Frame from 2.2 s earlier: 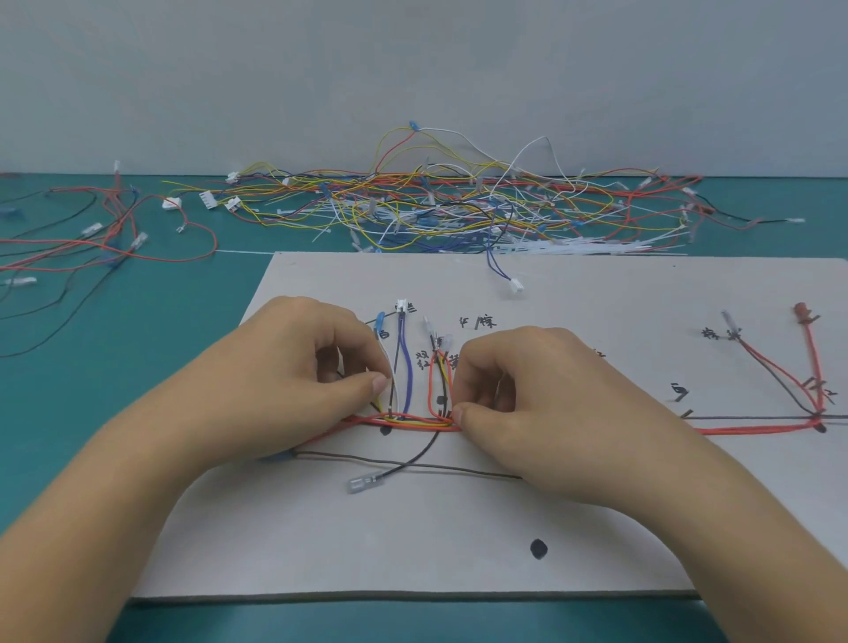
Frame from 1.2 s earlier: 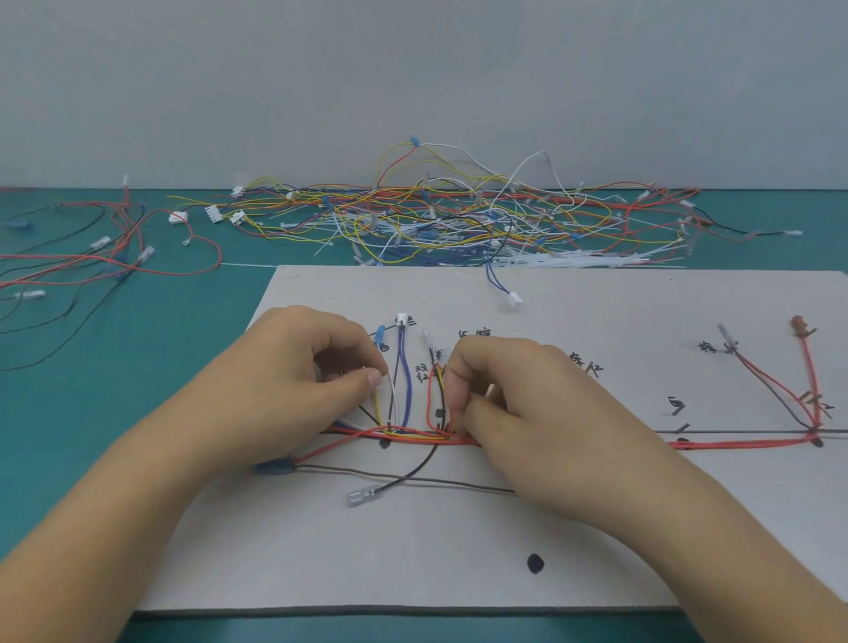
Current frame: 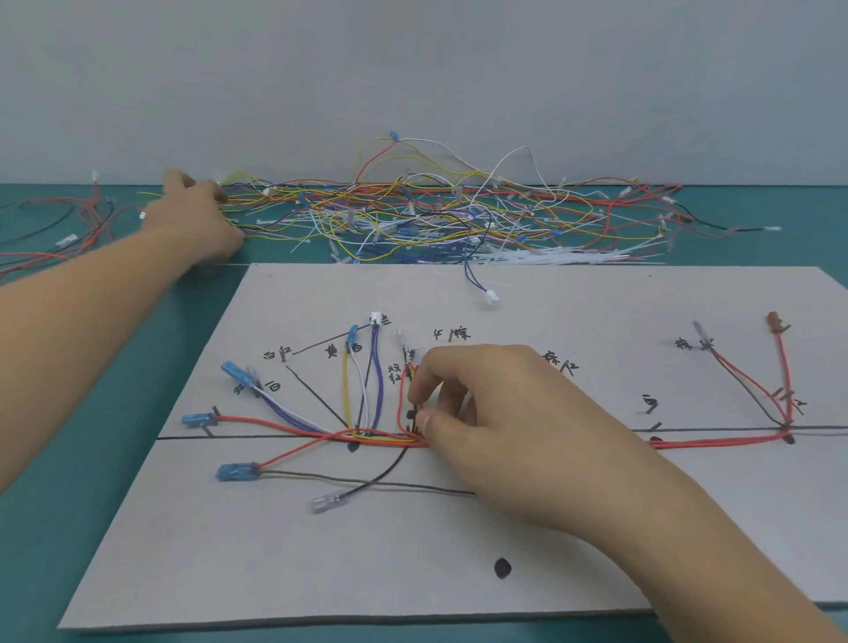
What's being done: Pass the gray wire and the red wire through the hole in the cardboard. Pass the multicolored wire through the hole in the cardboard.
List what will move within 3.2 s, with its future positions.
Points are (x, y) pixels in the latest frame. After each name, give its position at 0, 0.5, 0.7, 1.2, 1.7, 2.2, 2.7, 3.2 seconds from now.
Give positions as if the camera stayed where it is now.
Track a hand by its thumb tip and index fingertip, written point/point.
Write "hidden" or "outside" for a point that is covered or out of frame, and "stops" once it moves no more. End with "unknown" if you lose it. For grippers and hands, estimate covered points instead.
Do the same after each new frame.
multicolored wire bundle with white connector: (265, 215) (270, 211) (276, 199) (367, 214) (385, 183) (454, 150) (510, 145) (505, 208)
left hand: (236, 233)/(227, 213) (220, 206)/(211, 216) (248, 191)/(237, 200) (392, 222)/(396, 214) (369, 211)/(378, 214) (389, 168)/(390, 148) (386, 180)/(394, 178) (481, 237)/(510, 183)
right hand: (420, 406)/(418, 410) (430, 408)/(416, 410) (432, 408)/(417, 406) (380, 254)/(393, 218) (480, 139)/(472, 125) (647, 137)/(662, 106) (695, 229)/(730, 185) (599, 301)/(563, 229)

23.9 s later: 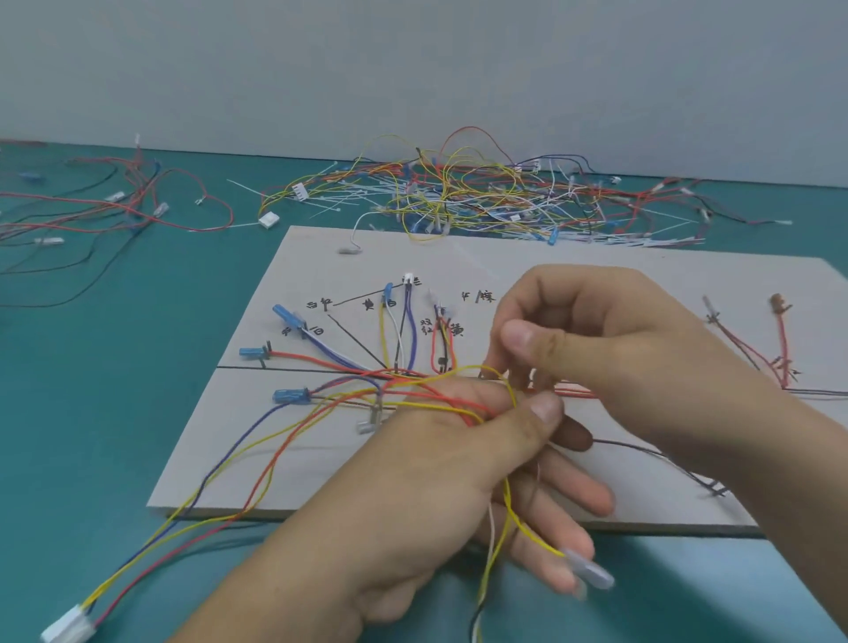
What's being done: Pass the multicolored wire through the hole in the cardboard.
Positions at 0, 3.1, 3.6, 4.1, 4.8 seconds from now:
multicolored wire bundle with white connector: (437, 395) hidden hidden hidden (473, 579)

